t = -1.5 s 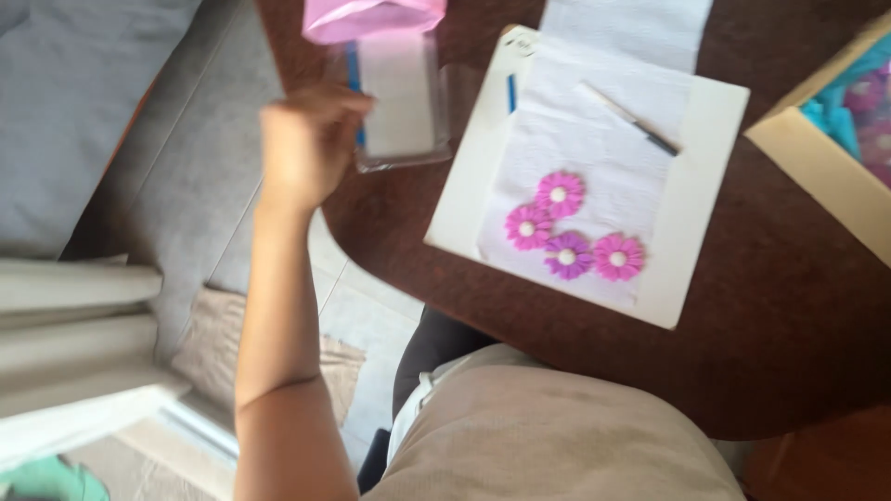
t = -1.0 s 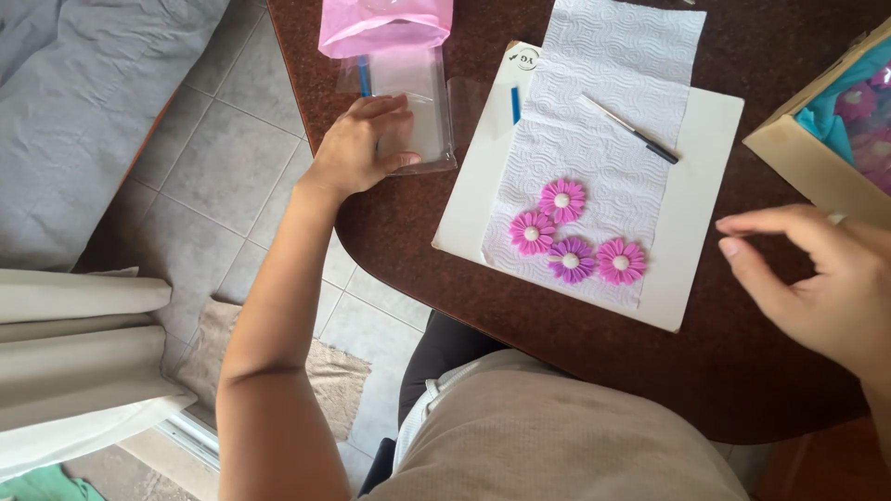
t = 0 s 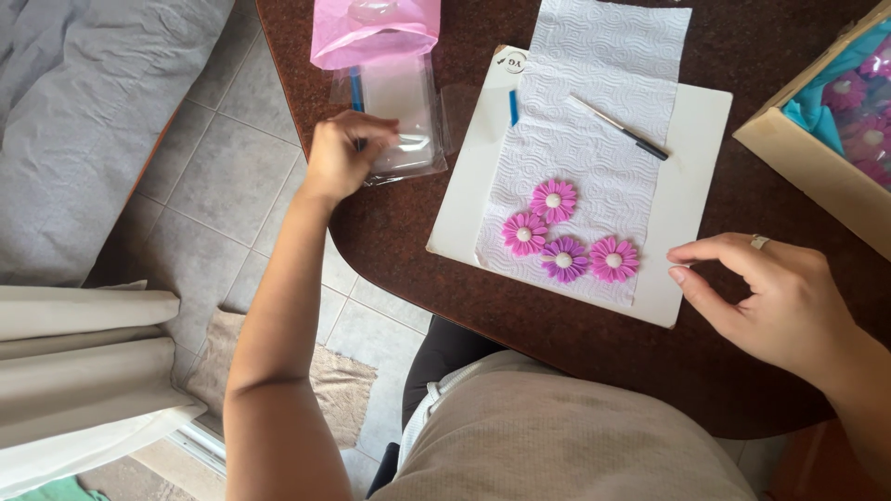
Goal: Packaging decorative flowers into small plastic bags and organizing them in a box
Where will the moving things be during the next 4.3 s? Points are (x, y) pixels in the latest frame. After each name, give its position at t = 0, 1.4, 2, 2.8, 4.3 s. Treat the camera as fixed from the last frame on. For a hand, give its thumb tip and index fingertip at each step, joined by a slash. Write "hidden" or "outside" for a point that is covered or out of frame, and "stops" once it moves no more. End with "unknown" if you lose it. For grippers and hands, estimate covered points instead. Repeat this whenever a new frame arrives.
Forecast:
clear pen with black cap: (620, 128) (620, 128) (620, 128) hidden (839, 97)
small clear plastic bag: (400, 122) (674, 127) (650, 123) (616, 138) (635, 122)
left hand: (385, 139)/(397, 140) (625, 180)/(627, 171) (599, 138)/(582, 129) (576, 108)/(582, 110) (598, 143)/(591, 131)
right hand: (677, 270)/(678, 258) (771, 89)/(767, 88) (693, 117)/(698, 114) (671, 152)/(669, 150) outside

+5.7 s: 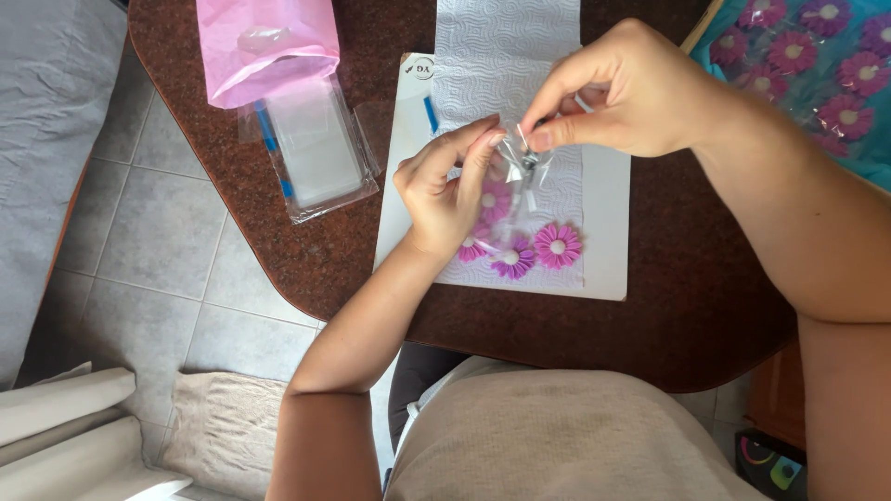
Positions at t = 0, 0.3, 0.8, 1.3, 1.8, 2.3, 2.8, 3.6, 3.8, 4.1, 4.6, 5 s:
clear pen with black cap: (528, 170) (546, 151) (568, 168) (545, 124) (546, 140) stops
purple decorative flower: (511, 256) (511, 256) (511, 256) (511, 256) (511, 264) (618, 111) (571, 146) (633, 246) (630, 241) (659, 127) (608, 153) (588, 195)
small clear plastic bag: (512, 188) (527, 179) (542, 187) (463, 158) (490, 143) (546, 166) (551, 176) (550, 191) (556, 219) (571, 205) stops
left hand: (495, 141)/(492, 129) (501, 141)/(501, 137) (539, 166)/(534, 155) (450, 163)/(433, 162) (456, 164)/(455, 164) (488, 181)/(498, 195) (520, 189)/(514, 195) (510, 184)/(511, 196) (517, 208)/(508, 212) (501, 200)/(516, 210) (538, 195)/(534, 220) (514, 202)/(526, 216)
right hand: (530, 144)/(521, 130) (554, 114)/(546, 98) (562, 148)/(560, 131) (570, 139)/(580, 135) (503, 287)/(515, 243) (604, 125)/(668, 78) (553, 148)/(584, 124) (625, 227)/(603, 228) (617, 235)/(600, 230) (651, 115)/(660, 79) (606, 157)/(649, 125) (578, 189)/(576, 178)

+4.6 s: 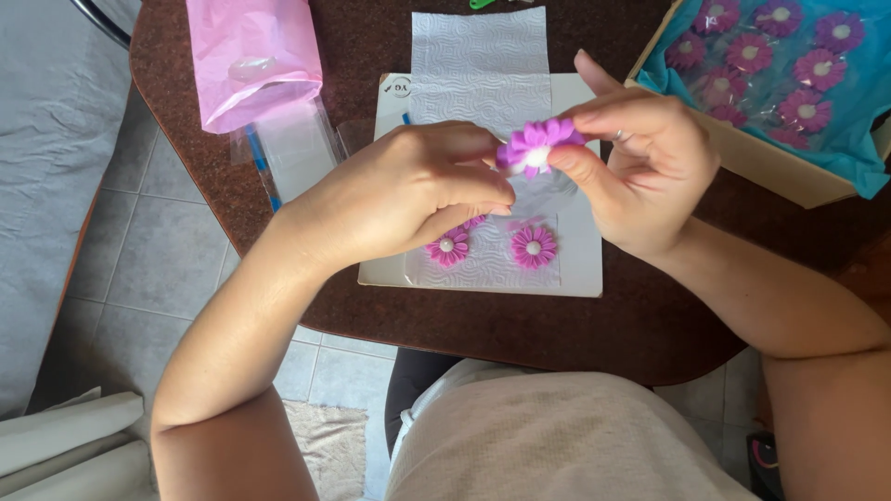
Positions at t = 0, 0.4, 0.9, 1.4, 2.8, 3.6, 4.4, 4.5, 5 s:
purple decorative flower: (539, 147) (520, 187) (532, 186) (535, 194) (482, 213) hidden (648, 183) (616, 191) (473, 146)
small clear plastic bag: (529, 195) (533, 197) (532, 196) (535, 190) (538, 163) hidden (645, 173) (619, 175) (481, 118)
left hand: (493, 193)/(489, 215) (477, 201)/(487, 214) (483, 197)/(486, 206) (496, 196)/(492, 204) (515, 179)/(546, 173) (525, 187)/(550, 199) (618, 193)/(631, 152) (606, 183)/(632, 183) (468, 129)/(488, 133)
right hand: (550, 154)/(585, 123) (529, 185)/(526, 175) (524, 180)/(537, 153) (552, 184)/(537, 103) (557, 128)/(550, 114) unknown

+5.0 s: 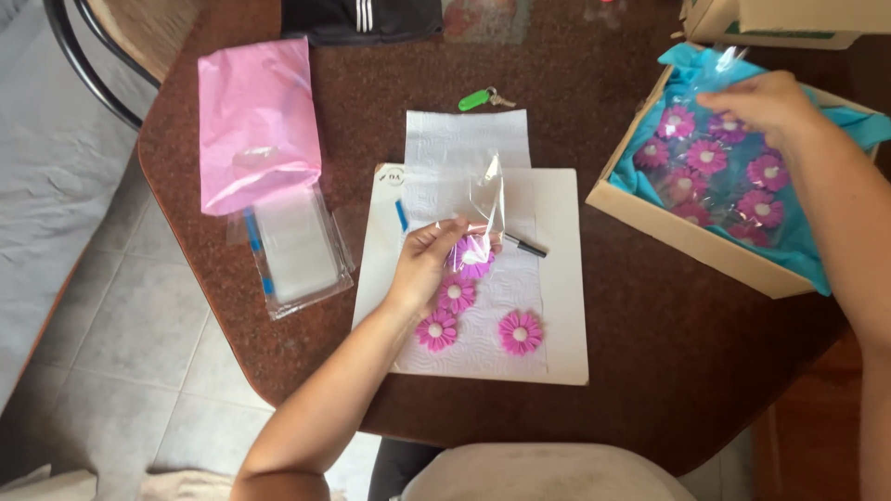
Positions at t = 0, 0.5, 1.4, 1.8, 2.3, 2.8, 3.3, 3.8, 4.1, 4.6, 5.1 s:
purple decorative flower: (472, 256) (478, 256) (485, 261) (482, 261) (488, 263) (487, 262) (565, 338) (779, 178) (742, 103) (695, 99) (702, 109)
small clear plastic bag: (476, 212) (494, 205) (502, 207) (497, 208) (506, 208) (504, 208) (620, 304) (828, 155) (774, 95) (729, 92) (735, 106)
pink flower in clear bag: (677, 122) (693, 114) (674, 122) (674, 122) (673, 123) (668, 128) (681, 129) stops
left hand: (464, 222)/(483, 225) (473, 227)/(495, 238) (483, 233)/(502, 247) (481, 233)/(501, 248) (484, 234)/(503, 249) (484, 233)/(503, 249) (564, 322)/(577, 327) (454, 328)/(468, 313) (375, 340)/(386, 338) (358, 349)/(369, 348) (340, 345)/(347, 341)
right hand: (694, 99)/(713, 103) (732, 84)/(736, 81) (738, 113)/(766, 98) (715, 154)/(744, 140) (672, 125)/(671, 98) (670, 119)/(674, 93) (626, 255)/(591, 232) (791, 135)/(788, 138) (792, 82)/(773, 80) (738, 92)/(753, 88) unknown

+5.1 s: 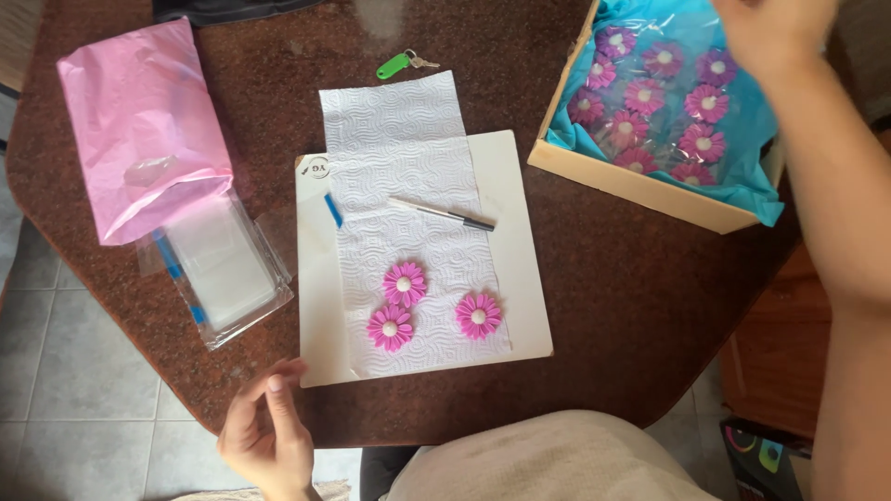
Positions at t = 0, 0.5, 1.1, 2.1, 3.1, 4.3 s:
small clear plastic bag: hidden hidden hidden hidden (202, 268) (233, 231)
left hand: (276, 379)/(284, 372) (292, 366)/(300, 360) (418, 331)/(421, 323) (308, 326)/(306, 321) (235, 325)/(243, 309) (207, 257)/(217, 253)

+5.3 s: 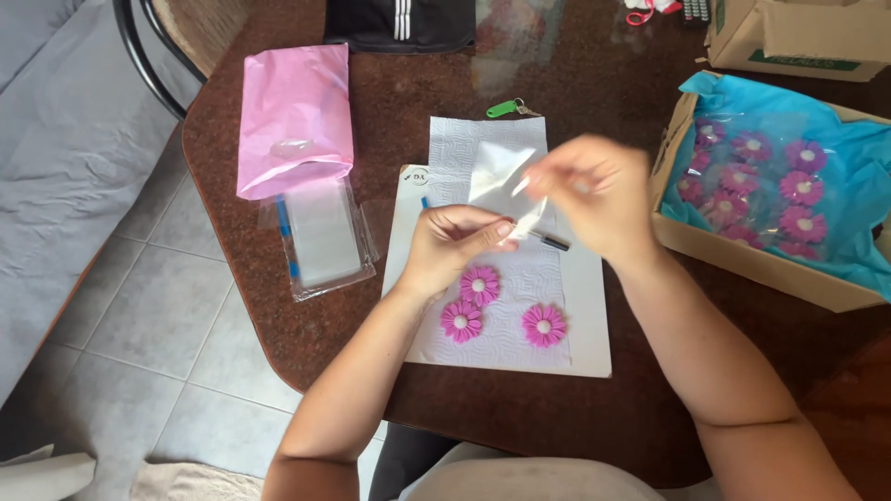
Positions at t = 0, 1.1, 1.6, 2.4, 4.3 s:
clear pen with black cap: (536, 234) (536, 234) (536, 234) (594, 140) (650, 228)
small clear plastic bag: (507, 184) (484, 164) (494, 214) (495, 204) (539, 249)
left hand: (510, 224)/(504, 210) (448, 179)/(452, 174) (485, 201)/(484, 195) (471, 204)/(456, 192) (514, 267)/(504, 253)
right hand: (531, 169)/(537, 163) (537, 209)/(541, 192) (504, 200)/(511, 193) (618, 127)/(619, 125) (723, 205)/(707, 203)

